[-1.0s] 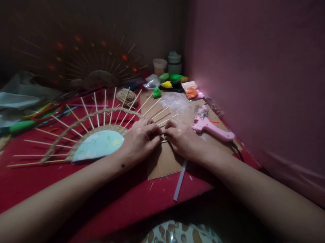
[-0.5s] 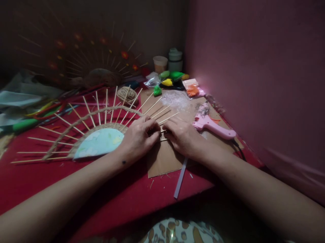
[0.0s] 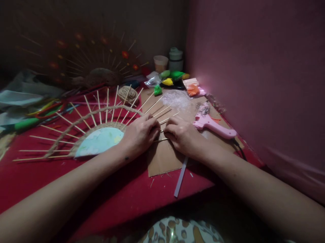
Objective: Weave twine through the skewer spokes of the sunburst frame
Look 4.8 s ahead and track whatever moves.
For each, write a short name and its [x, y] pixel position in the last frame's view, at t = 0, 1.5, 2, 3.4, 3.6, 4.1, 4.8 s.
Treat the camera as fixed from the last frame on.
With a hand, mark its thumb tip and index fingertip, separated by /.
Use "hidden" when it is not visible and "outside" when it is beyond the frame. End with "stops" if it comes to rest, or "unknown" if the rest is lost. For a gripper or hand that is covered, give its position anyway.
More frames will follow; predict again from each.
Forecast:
sunburst frame of skewers and twine with light blue half-circle center: [103, 124] [99, 126] [99, 126] [95, 123] [92, 120] [89, 121] [78, 111]
left hand: [157, 127]/[158, 130] [150, 127]/[155, 127] [151, 127]/[155, 128] [147, 137]/[146, 141] [143, 132]/[144, 136] [150, 131]/[150, 135] [100, 133]/[99, 136]
right hand: [167, 131]/[165, 137] [168, 132]/[162, 133] [165, 132]/[161, 135] [172, 122]/[176, 127] [184, 117]/[187, 121] [153, 123]/[156, 125] [159, 120]/[159, 118]

